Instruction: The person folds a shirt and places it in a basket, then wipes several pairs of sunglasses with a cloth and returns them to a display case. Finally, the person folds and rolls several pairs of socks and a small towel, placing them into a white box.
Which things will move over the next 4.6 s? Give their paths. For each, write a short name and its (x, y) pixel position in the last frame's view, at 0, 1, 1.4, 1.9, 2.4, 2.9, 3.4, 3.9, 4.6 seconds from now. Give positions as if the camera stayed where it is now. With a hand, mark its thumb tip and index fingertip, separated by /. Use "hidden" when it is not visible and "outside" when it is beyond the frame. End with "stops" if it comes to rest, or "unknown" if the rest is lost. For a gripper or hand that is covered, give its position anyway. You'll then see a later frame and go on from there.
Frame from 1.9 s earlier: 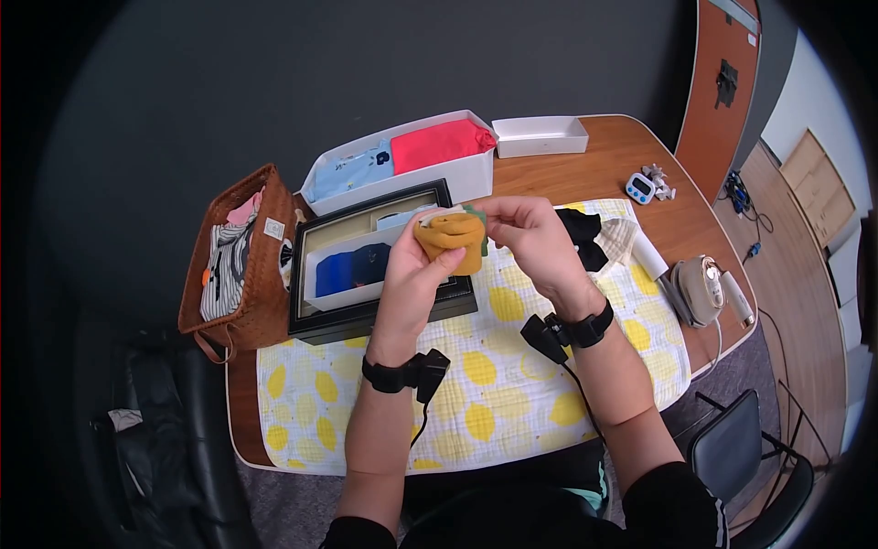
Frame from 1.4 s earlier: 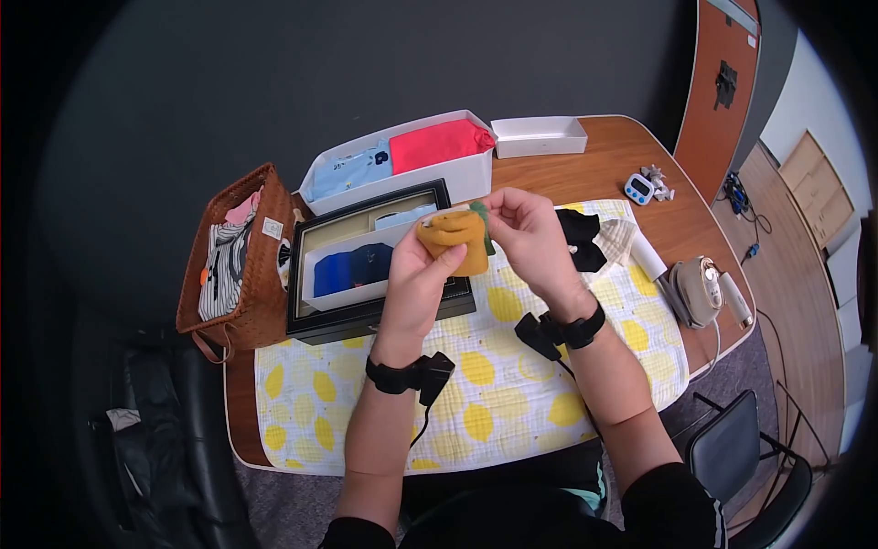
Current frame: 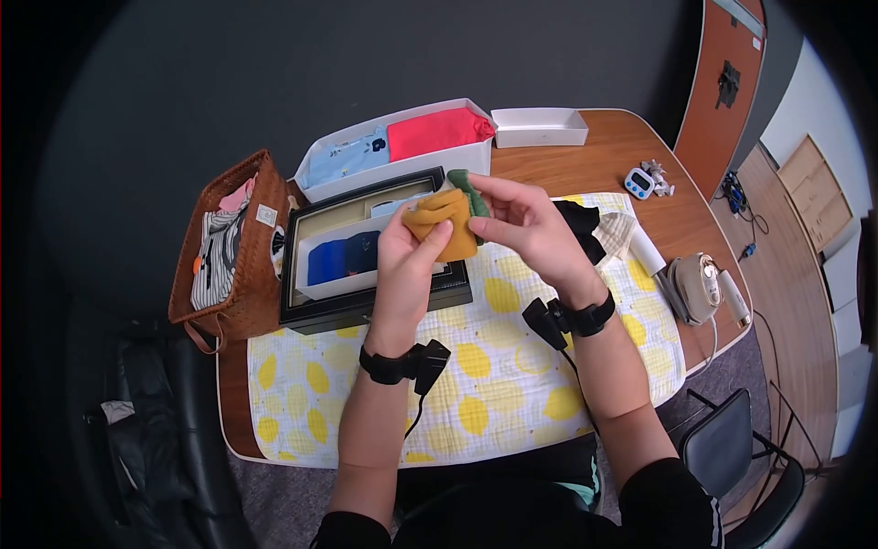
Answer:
yellow and beige socks with green cuffs: (446, 220) (447, 223) (465, 257) (467, 217) (453, 220) (440, 230) (457, 217) (476, 226) (454, 249)
left hand: (446, 220)/(446, 196) (399, 211)/(429, 182) (442, 243)/(457, 228) (448, 240)/(451, 236) (452, 248)/(463, 237) (423, 234)/(422, 203) (410, 208)/(418, 194) (442, 227)/(455, 202) (415, 210)/(446, 225)
right hand: (470, 219)/(459, 181) (464, 230)/(458, 186) (478, 259)/(456, 211) (482, 222)/(476, 190) (471, 228)/(476, 206) (443, 247)/(459, 218) (465, 225)/(461, 178) (479, 222)/(465, 204) (469, 239)/(461, 224)

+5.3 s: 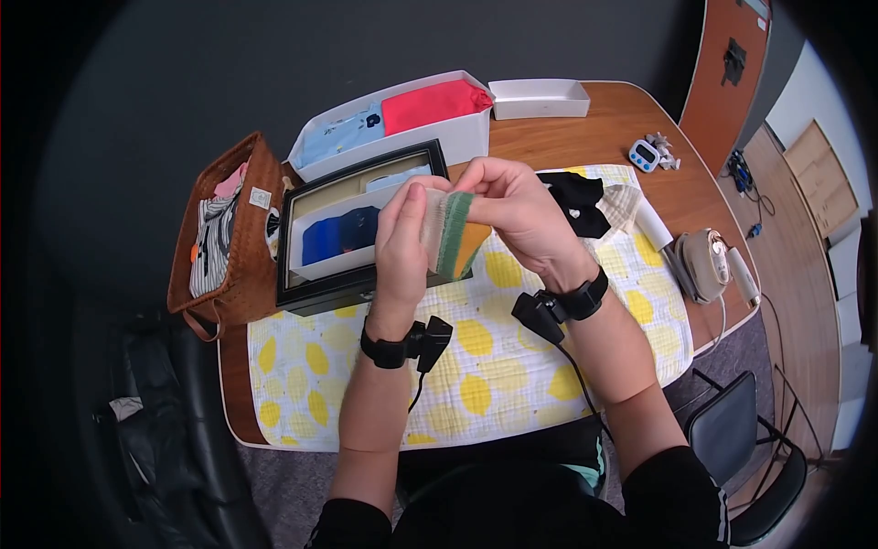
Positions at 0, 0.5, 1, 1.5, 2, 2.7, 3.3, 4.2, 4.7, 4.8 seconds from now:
yellow and beige socks with green cuffs: (453, 232) (444, 218) (432, 208) (426, 206) (441, 181) (460, 209) (402, 194) (398, 209) stops
left hand: (410, 180)/(447, 190) (403, 173)/(444, 175) (389, 174)/(422, 164) (366, 182)/(407, 162) (448, 220)/(418, 139) (458, 249)/(445, 165) (363, 227)/(364, 216) (361, 230)/(373, 218) stops
right hand: (458, 203)/(454, 197) (480, 194)/(494, 193) (462, 190)/(446, 169) (431, 206)/(423, 167) (445, 228)/(449, 141) (474, 240)/(455, 182) (397, 220)/(383, 166) (412, 261)/(398, 223) (400, 265)/(402, 229) (399, 268)/(408, 235)

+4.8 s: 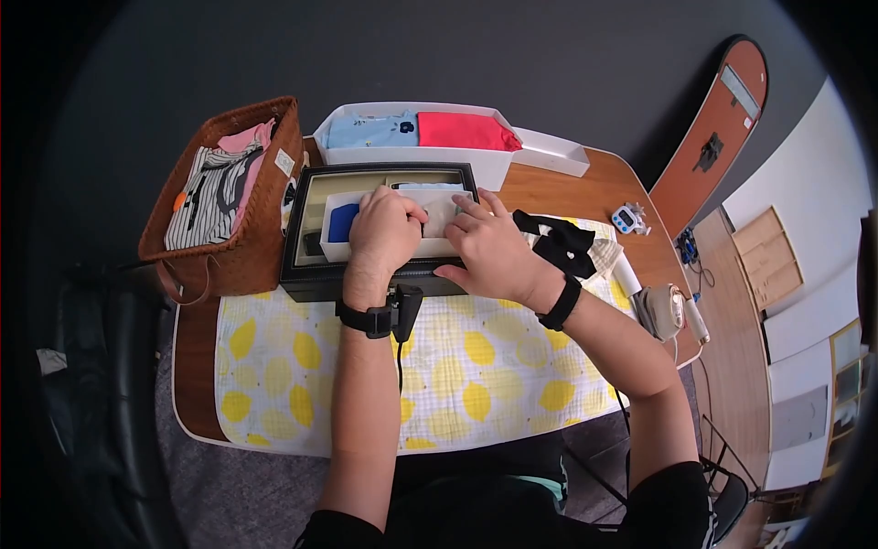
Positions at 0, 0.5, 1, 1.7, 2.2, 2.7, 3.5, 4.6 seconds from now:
pair of long black sleeves: (562, 244) (562, 244) (551, 242) (595, 208) (541, 233) (578, 226) (516, 264) (552, 232)
left hand: (411, 223)/(419, 221) (407, 209)/(406, 202) (462, 186)/(463, 179) (540, 244)/(544, 217) (535, 216)/(544, 196) (491, 177)/(519, 188) (504, 181)/(518, 178) (523, 246)/(550, 201)
right hand: (444, 267)/(458, 239) (496, 265)/(502, 243) (560, 257)/(565, 238) (623, 199)/(619, 183) (601, 204)/(589, 195) (594, 194)/(596, 196) (512, 267)/(503, 264) (600, 196)/(591, 198)

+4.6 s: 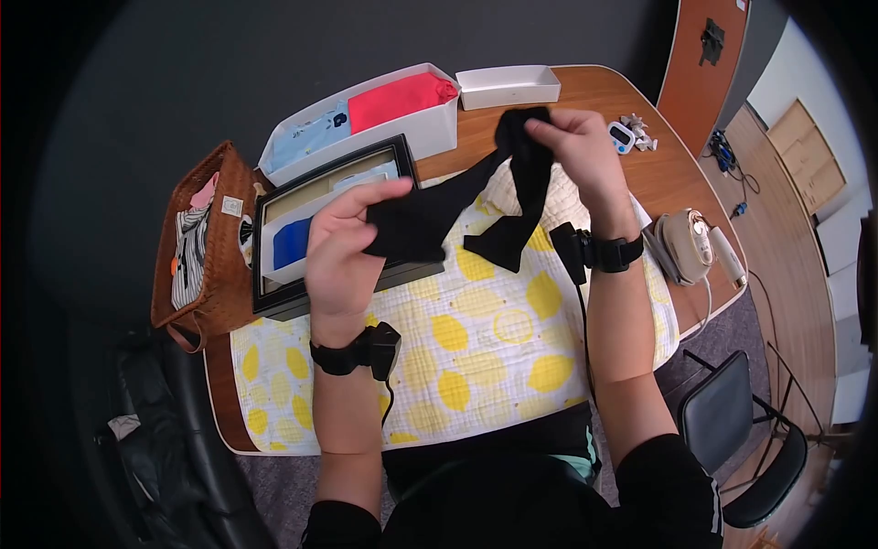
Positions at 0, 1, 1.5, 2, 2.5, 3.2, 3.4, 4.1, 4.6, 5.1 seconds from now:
pair of long black sleeves: (460, 196) (434, 212) (439, 203) (474, 176) (492, 233) (457, 187) (484, 188) (529, 161) (527, 154) (523, 172)
left hand: (384, 240)/(401, 174) (402, 191)/(416, 172) (406, 198)/(383, 172) (435, 135)/(431, 116) outside outside (490, 213)/(483, 189) (507, 289)/(506, 280) (509, 290)/(505, 276) (483, 276)/(490, 284)
right hand: (529, 124)/(522, 130) (424, 193)/(416, 184) (429, 180)/(425, 169) (509, 133)/(488, 116) outside outside unknown

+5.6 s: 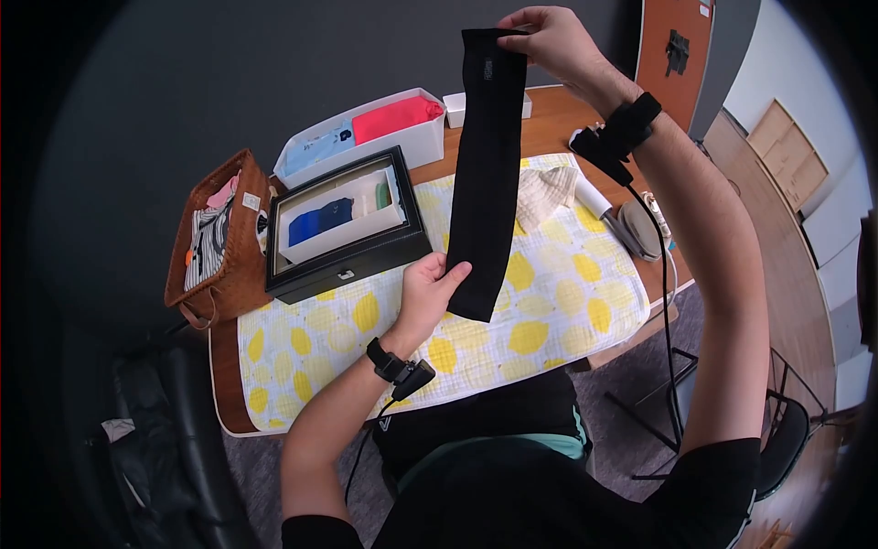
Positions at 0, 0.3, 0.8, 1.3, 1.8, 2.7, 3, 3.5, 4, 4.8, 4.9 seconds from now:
pair of long black sleeves: (487, 178) (489, 233) (482, 252) (464, 237) (449, 220) (441, 217) (440, 221) (440, 220) (440, 221) (444, 233) (443, 231)
left hand: (465, 269)/(467, 258) (479, 318)/(480, 321) (460, 232)/(445, 195) (444, 165)/(440, 155) (429, 159)/(429, 142) (419, 154)/(405, 142) (413, 157)/(409, 153) (415, 156)/(409, 142) (423, 163)/(410, 135) (406, 181)/(423, 179) (411, 178)/(423, 178)
right hand: (503, 36)/(496, 35) (491, 120)/(486, 109) (480, 163)/(477, 160) (456, 173)/(449, 158) (450, 158)/(435, 150) (444, 153)/(437, 149) (444, 151)/(451, 136) (442, 157)/(441, 148) (440, 161)/(439, 120) (460, 169)/(442, 174) (454, 165)/(440, 166)

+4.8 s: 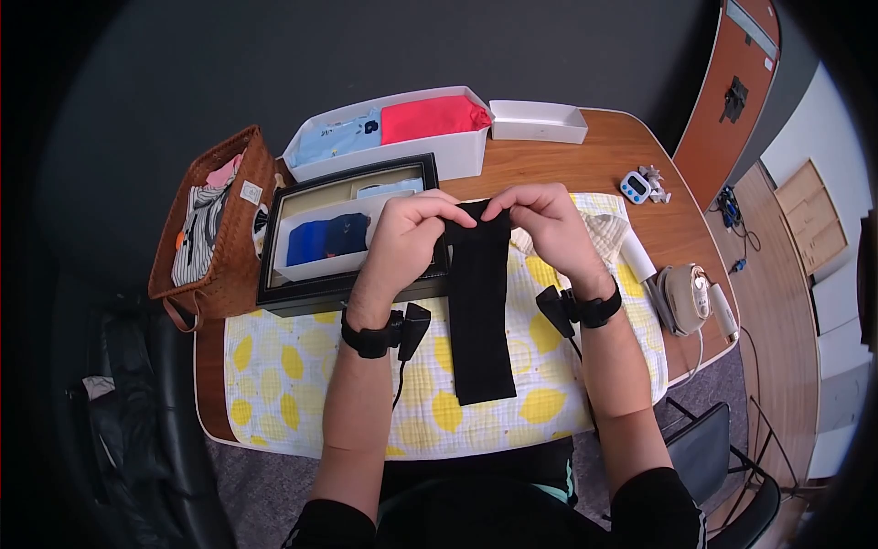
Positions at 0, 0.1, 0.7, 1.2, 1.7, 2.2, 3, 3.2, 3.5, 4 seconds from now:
pair of long black sleeves: (479, 295) (479, 295) (481, 285) (484, 281) (476, 275) (484, 269) (485, 255) (485, 256) (480, 247) (489, 220)
left hand: (442, 218)/(464, 221) (449, 218)/(464, 219) (467, 212)/(470, 189) (464, 213)/(479, 199) (447, 203)/(472, 197) (474, 209)/(477, 196) (457, 206)/(475, 190) (470, 212)/(477, 196) (476, 212)/(474, 181) (478, 194)/(486, 176)
right hand: (512, 216)/(489, 220) (507, 212)/(490, 210) (489, 208)/(481, 196) (506, 208)/(490, 199) (488, 212)/(482, 204) (499, 214)/(496, 196) (505, 207)/(504, 200) (516, 206)/(498, 200) (500, 201)/(487, 192) (504, 188)/(495, 187)

